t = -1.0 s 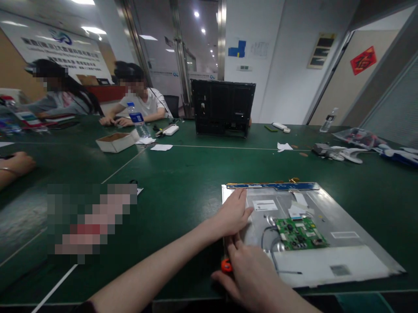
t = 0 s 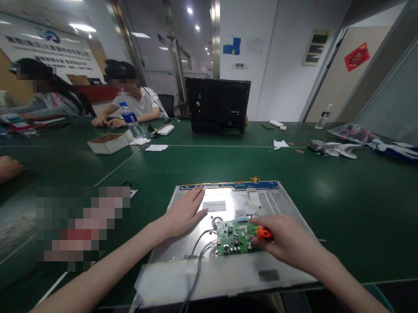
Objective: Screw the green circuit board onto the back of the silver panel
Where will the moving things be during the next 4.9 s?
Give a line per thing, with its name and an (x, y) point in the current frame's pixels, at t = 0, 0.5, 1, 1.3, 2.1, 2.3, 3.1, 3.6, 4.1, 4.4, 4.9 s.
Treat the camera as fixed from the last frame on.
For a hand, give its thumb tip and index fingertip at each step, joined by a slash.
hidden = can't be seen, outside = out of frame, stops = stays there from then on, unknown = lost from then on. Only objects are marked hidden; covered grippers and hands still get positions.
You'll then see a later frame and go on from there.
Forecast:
orange and black screwdriver: (264, 233) (269, 214) (260, 204) (259, 205) (261, 205) (258, 204) (208, 219) (201, 236) (218, 205) (218, 204) (261, 233)
left hand: (208, 210)/(206, 192) (199, 211)/(198, 193) (202, 203)/(203, 201) (204, 219)/(204, 218) (211, 209)/(210, 210) (209, 209)/(208, 207) (207, 211)/(208, 210) (205, 210)/(209, 210) (206, 212)/(208, 208) (206, 212)/(208, 208) (204, 211)/(207, 203)
right hand: (256, 239)/(247, 225) (266, 222)/(263, 222) (259, 211)/(256, 211) (258, 211)/(258, 214) (263, 209)/(263, 214) (257, 208)/(256, 212) (208, 226)/(204, 224) (205, 237)/(203, 239) (218, 210)/(215, 209) (220, 207)/(218, 208) (261, 233)/(250, 224)

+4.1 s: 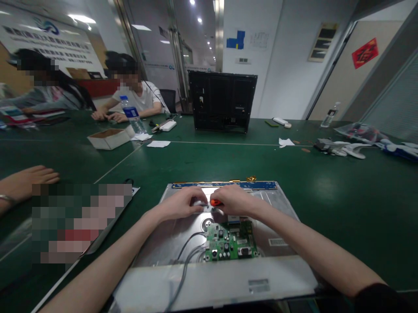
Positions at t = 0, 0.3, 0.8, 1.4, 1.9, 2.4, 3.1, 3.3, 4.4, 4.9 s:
orange and black screwdriver: (216, 203) (216, 202) (259, 232) (262, 238) (263, 253) (268, 256) (263, 235) (263, 236) (255, 196) (254, 189)
left hand: (203, 209)/(205, 206) (203, 209)/(206, 206) (201, 209)/(204, 200) (202, 208)/(204, 201) (202, 205)/(204, 201) (204, 208)/(205, 202) (207, 228)/(215, 206) (207, 229)/(215, 206) (208, 205)/(209, 201) (206, 196)/(209, 194)
right hand: (215, 208)/(212, 207) (217, 205)/(215, 206) (258, 232)/(247, 223) (255, 233)/(249, 230) (259, 241)/(249, 232) (263, 247)/(250, 237) (252, 256)/(243, 221) (252, 255)/(243, 220) (255, 176)/(247, 194) (255, 172)/(248, 189)

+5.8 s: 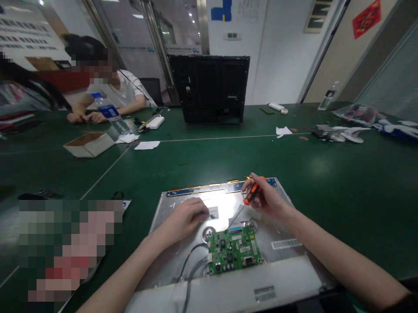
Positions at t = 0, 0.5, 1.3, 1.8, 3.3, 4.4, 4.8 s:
orange and black screwdriver: (251, 194) (251, 199) (245, 203) (245, 205) (222, 214) (219, 220) (219, 221)
small dark screw: (210, 215) (212, 212) (215, 234) (215, 235) hidden hidden hidden
left hand: (204, 215)/(208, 219) (213, 225)/(210, 227) (211, 245)/(211, 244) (212, 245)/(211, 244) (211, 243)/(214, 240) (211, 243)/(207, 243) (211, 242)/(208, 244)
right hand: (251, 173)/(244, 190) (253, 196)/(250, 198) (240, 203)/(242, 206) (240, 204)/(243, 208) (212, 228)/(215, 190) (209, 237)/(205, 203) (209, 237)/(204, 205)

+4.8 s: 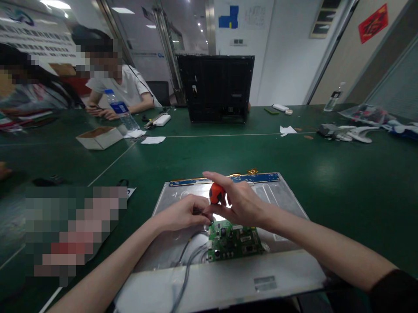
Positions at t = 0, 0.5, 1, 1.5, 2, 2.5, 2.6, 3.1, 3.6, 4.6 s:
orange and black screwdriver: (217, 194) (217, 195) (217, 195) (215, 200) (211, 198) stops
right hand: (207, 209)/(203, 177) (207, 209)/(202, 178) (207, 209)/(202, 179) (206, 215)/(202, 181) (213, 215)/(198, 183) (210, 212)/(197, 188) (210, 212)/(198, 188) (215, 208)/(202, 189) (212, 210)/(199, 190) (213, 210)/(198, 190)

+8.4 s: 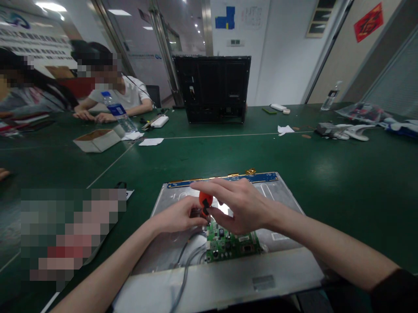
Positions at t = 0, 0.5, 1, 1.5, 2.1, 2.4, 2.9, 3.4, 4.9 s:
right hand: (213, 210)/(192, 189) (207, 212)/(196, 195) (213, 208)/(197, 192) (206, 212)/(195, 197) (211, 211)/(196, 197) (207, 213)/(195, 197) (208, 212)/(191, 195) (212, 211)/(190, 192) (209, 211)/(193, 195)

